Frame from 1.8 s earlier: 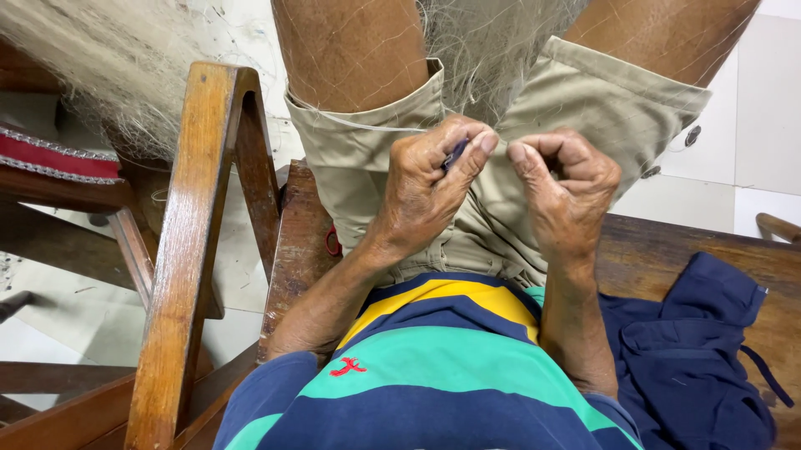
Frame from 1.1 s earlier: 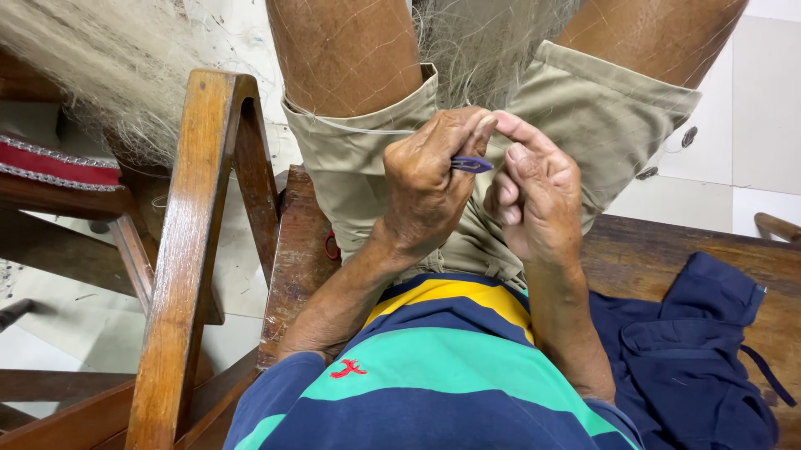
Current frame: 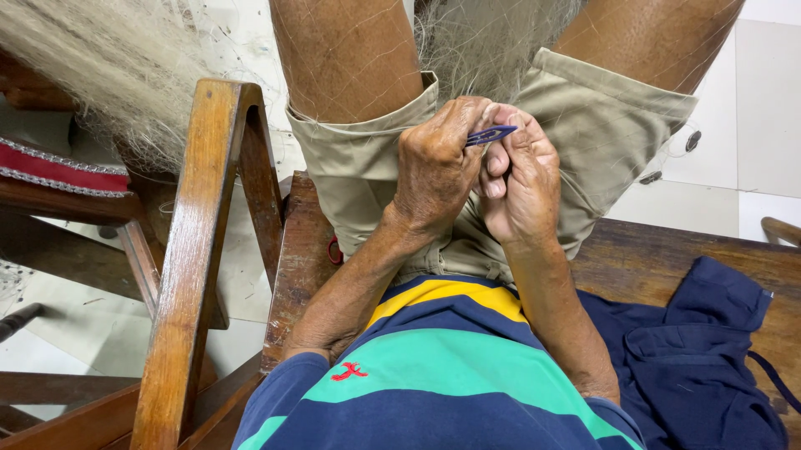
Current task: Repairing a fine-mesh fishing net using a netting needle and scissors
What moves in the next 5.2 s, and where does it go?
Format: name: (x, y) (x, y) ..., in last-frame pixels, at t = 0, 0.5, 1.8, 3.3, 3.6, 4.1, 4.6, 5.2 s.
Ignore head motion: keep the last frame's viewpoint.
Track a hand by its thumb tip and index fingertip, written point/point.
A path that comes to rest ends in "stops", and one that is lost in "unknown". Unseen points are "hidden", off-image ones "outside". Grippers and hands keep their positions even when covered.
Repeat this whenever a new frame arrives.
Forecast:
purple netting needle: (479, 138) (473, 138) (466, 138) (369, 245) (386, 234) (374, 203) (382, 174) (540, 136)
fine-mesh fishing net: (479, 53) (478, 53) (471, 66) (476, 74) (476, 71) (477, 67) (484, 65) (525, 38)
left hand: (491, 114)/(495, 118) (494, 116)/(490, 120) (477, 118)/(484, 113) (410, 240)/(438, 236) (422, 228)/(443, 235) (400, 194)/(420, 197) (383, 176)/(401, 166) (499, 132)/(510, 134)
right hand: (517, 120)/(497, 116) (512, 120)/(500, 129) (525, 115)/(496, 107) (512, 136)/(501, 143) (509, 137)/(499, 140) (511, 142)/(504, 150) (525, 148)/(519, 156) (537, 152)/(531, 161)

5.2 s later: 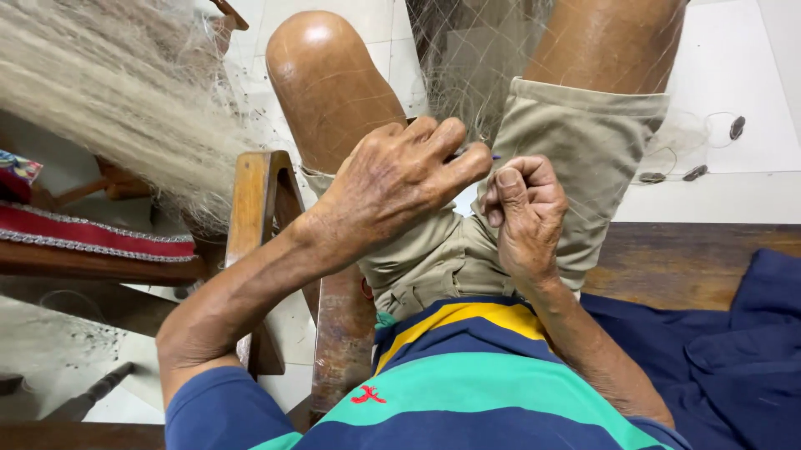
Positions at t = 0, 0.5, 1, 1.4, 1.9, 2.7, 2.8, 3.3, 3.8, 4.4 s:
purple netting needle: (493, 157) (484, 170) (476, 181) (472, 177) (466, 181) (487, 190) (508, 202) (527, 284) (552, 377) (565, 381)
fine-mesh fishing net: (473, 77) (474, 66) (468, 72) (464, 72) (460, 75) (458, 78) (455, 78) (458, 88) stops
left hand: (458, 160)/(465, 161) (474, 150)/(474, 154) (455, 163)/(461, 161) (458, 155)/(457, 158) (451, 154)/(448, 158) (478, 170)/(495, 180) (485, 180)/(503, 184) (550, 322)/(557, 329) (543, 366)/(557, 364) (552, 381)/(573, 380)
right hand: (505, 171)/(505, 179) (506, 171)/(505, 182) (504, 174)/(500, 177) (508, 178)/(504, 180) (503, 181)/(498, 184) (495, 172)/(494, 173) (493, 184)/(494, 173) (501, 180)/(498, 188) (496, 187)/(494, 188) (498, 178)/(496, 182)

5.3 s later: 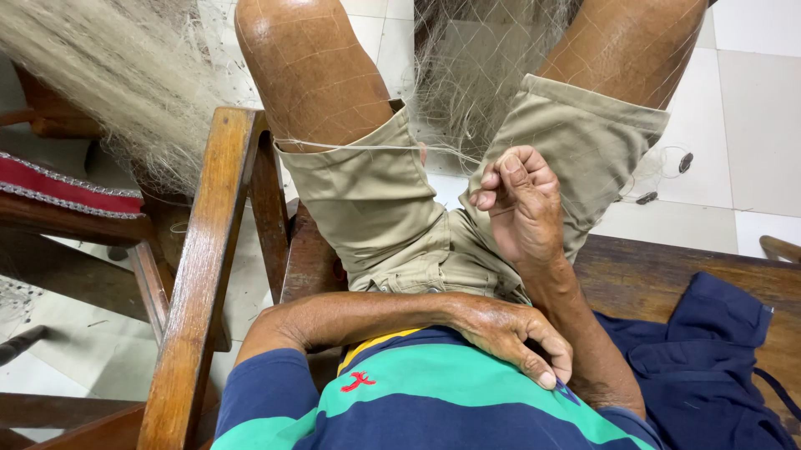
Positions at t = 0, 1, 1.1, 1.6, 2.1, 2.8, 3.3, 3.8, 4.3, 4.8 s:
purple netting needle: (561, 387) (566, 393) (569, 395) (575, 406) (544, 310) (515, 234) (497, 186) (523, 202) (568, 394) (588, 404)
fine-mesh fishing net: (476, 77) (474, 75) (473, 76) (472, 75) (479, 75) (493, 62) (492, 64) (481, 72) (482, 76) (475, 78)
left hand: (550, 386)/(550, 388) (557, 392)/(557, 395) (557, 394)/(557, 396) (564, 403)/(564, 406) (538, 314)/(559, 316) (488, 144)/(474, 154) (486, 166)/(497, 158) (518, 207)/(523, 195) (568, 380)/(570, 373) (569, 400)/(584, 404)
right hand: (508, 162)/(506, 168) (496, 151)/(500, 161) (496, 150)/(499, 161) (492, 150)/(495, 159) (500, 154)/(494, 164) (508, 170)/(506, 178) (500, 166)/(499, 175) (490, 166)/(483, 173) (499, 179)/(494, 189) (500, 171)/(498, 180)

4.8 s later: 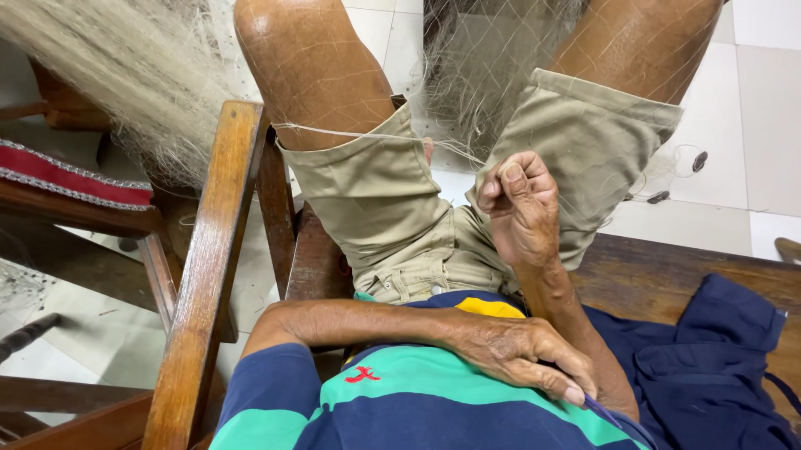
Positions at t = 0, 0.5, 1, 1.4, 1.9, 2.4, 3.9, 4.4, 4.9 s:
purple netting needle: (593, 406) (601, 413) (603, 414) (575, 355) (560, 358) (438, 246) (406, 223) (434, 241) (429, 236)
left hand: (574, 403)/(590, 407) (584, 409)/(589, 418) (586, 411)/(576, 415) (570, 357)/(576, 366) (554, 355)/(563, 364) (428, 248)/(439, 252) (410, 232)/(415, 229) (436, 247)/(443, 253) (428, 243)/(429, 252)
right hand: (509, 170)/(507, 180) (503, 155)/(503, 163) (496, 147)/(502, 159) (504, 154)/(505, 164) (511, 146)/(505, 156) (520, 146)/(514, 152) (526, 156)/(520, 161) (532, 148)/(527, 154) (533, 146)/(528, 150)

